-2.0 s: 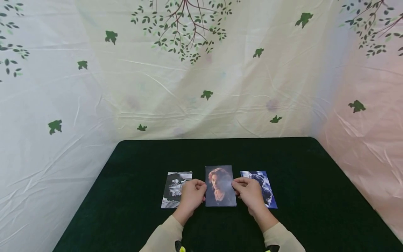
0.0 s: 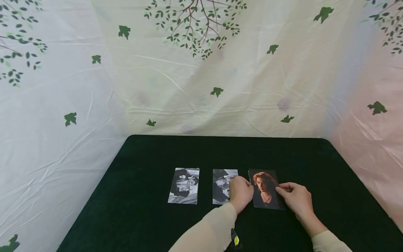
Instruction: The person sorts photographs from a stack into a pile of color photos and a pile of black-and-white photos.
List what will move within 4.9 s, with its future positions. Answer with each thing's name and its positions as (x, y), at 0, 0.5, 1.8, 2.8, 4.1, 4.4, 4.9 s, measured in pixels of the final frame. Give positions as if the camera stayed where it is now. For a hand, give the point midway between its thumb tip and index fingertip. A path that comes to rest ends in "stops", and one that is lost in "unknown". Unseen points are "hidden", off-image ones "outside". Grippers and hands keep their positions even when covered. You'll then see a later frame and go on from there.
left hand: (252, 188) (252, 189) (253, 189) (209, 173) (217, 186) stops
right hand: (278, 187) (278, 188) (278, 189) (275, 182) (237, 188) stops

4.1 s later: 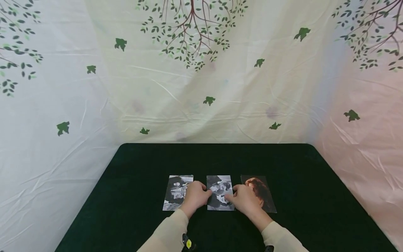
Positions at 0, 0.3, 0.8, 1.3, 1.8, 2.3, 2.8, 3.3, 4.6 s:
black-and-white photo of two faces: (220, 193) (220, 193) (220, 193) (213, 189) (194, 189) (179, 190) stops
left hand: (210, 191) (210, 190) (211, 189) (201, 184) (183, 185) (169, 186) (169, 187) stops
right hand: (230, 192) (229, 193) (230, 191) (225, 186) (206, 187) (191, 187) (191, 189) stops

